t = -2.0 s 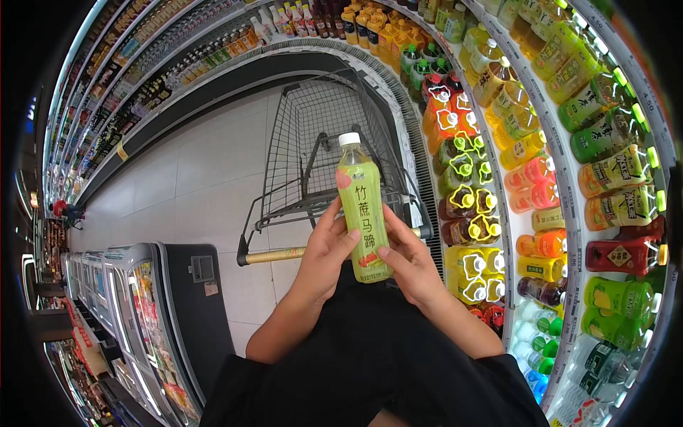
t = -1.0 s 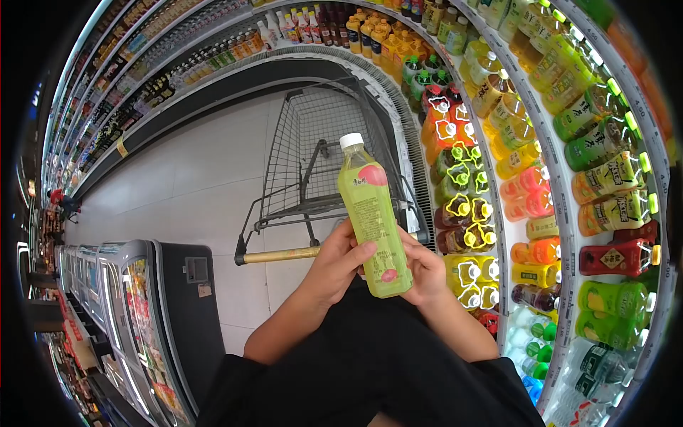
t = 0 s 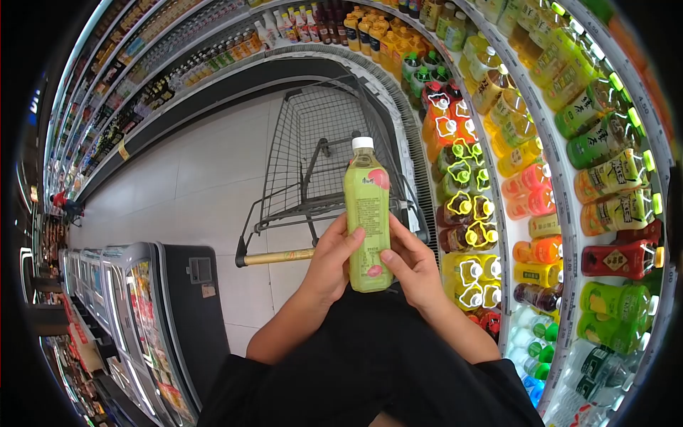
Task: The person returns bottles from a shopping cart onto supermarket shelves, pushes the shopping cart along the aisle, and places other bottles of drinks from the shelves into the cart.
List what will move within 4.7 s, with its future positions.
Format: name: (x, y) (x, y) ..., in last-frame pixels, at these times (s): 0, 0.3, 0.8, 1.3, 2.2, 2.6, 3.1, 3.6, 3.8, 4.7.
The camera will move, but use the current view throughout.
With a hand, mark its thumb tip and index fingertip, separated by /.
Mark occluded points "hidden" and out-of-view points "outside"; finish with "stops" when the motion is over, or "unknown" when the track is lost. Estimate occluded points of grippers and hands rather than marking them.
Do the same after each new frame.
light green drink bottle with white cap: (367, 218) (366, 218) (357, 219) (356, 219) (365, 218) (364, 218) (358, 220) (338, 221) (335, 226) (342, 222)
left hand: (359, 228)/(370, 210) (359, 228)/(369, 210) (351, 231)/(358, 213) (358, 232)/(361, 213) (359, 225)/(362, 203) (359, 225)/(363, 204) (354, 229)/(354, 207) (360, 237)/(349, 209) (345, 233)/(344, 203) (333, 215)/(342, 194)
right hand: (381, 256)/(386, 213) (379, 256)/(384, 214) (372, 257)/(375, 215) (370, 257)/(375, 215) (378, 256)/(384, 214) (379, 257)/(384, 214) (375, 257)/(377, 215) (359, 266)/(361, 229) (361, 262)/(368, 223) (355, 263)/(364, 232)

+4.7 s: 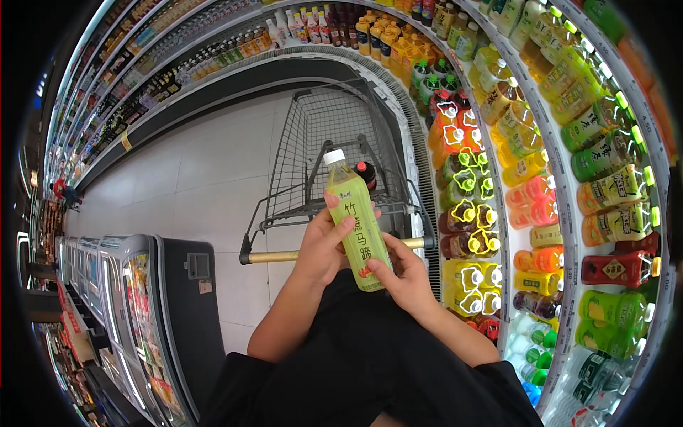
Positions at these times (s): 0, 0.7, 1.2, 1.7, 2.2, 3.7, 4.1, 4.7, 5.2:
light green drink bottle with white cap: (356, 223) (370, 217) (378, 214) (359, 211) (288, 193) (313, 118) (318, 119) (336, 109) (336, 109)
dark cola bottle with red cap: (366, 175) (366, 175) (366, 175) (366, 175) (366, 175) (349, 155) (347, 150) (352, 107) (352, 107)
left hand: (351, 215)/(358, 195) (343, 209)/(362, 195) (335, 205)/(362, 188) (303, 190)/(326, 169) (303, 196)/(307, 174) (345, 182)/(346, 172) (347, 186)/(347, 168) (340, 181)/(336, 166) (303, 249)/(308, 206)
right hand: (368, 264)/(377, 234) (369, 271)/(385, 227) (370, 268)/(390, 225) (371, 260)/(389, 220) (353, 263)/(361, 218) (358, 176)/(356, 161) (357, 176)/(359, 158) (359, 192)/(364, 173) (360, 205)/(365, 204)

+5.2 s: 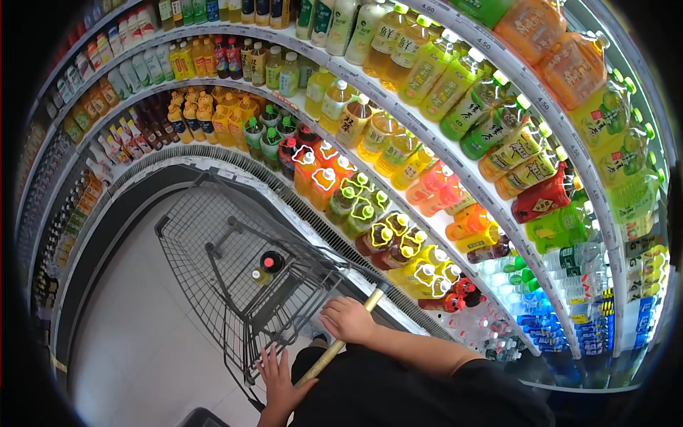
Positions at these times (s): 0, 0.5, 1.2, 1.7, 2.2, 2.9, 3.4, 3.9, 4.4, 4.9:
wire shopping cart with yellow handle: (256, 278) (240, 266) (234, 259) (231, 256) (231, 256) (223, 255) (213, 249) (196, 228) (188, 195) (181, 181)
left hand: (318, 383)/(285, 353) (280, 367)/(253, 345) (268, 348)/(258, 354) (271, 343)/(254, 352) (272, 341)/(252, 351) (263, 336)/(244, 346) (257, 328)/(238, 339) (246, 309)/(229, 322) (229, 292)/(213, 303) (212, 285)/(201, 291)
right hand: (325, 320)/(326, 315) (300, 302)/(317, 306) (290, 291)/(307, 294) (290, 286)/(301, 288) (286, 285)/(297, 288) (277, 280)/(287, 281) (269, 270)/(281, 272) (255, 249)/(265, 250) (234, 182)/(236, 181) (283, 144)/(290, 135)

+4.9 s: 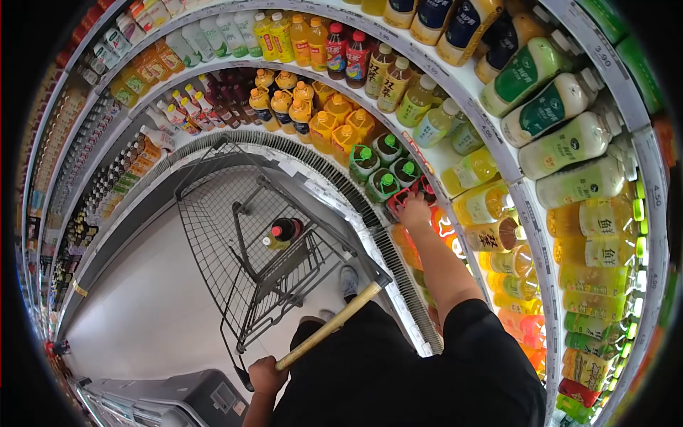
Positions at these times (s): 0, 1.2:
wire shopping cart with yellow handle: (263, 246) (268, 259)
large dark drink bottle with red label and handle: (402, 205) (438, 215)
left hand: (288, 364)/(275, 369) (423, 253)/(439, 170)
right hand: (400, 207)/(410, 197) (478, 238)/(484, 220)

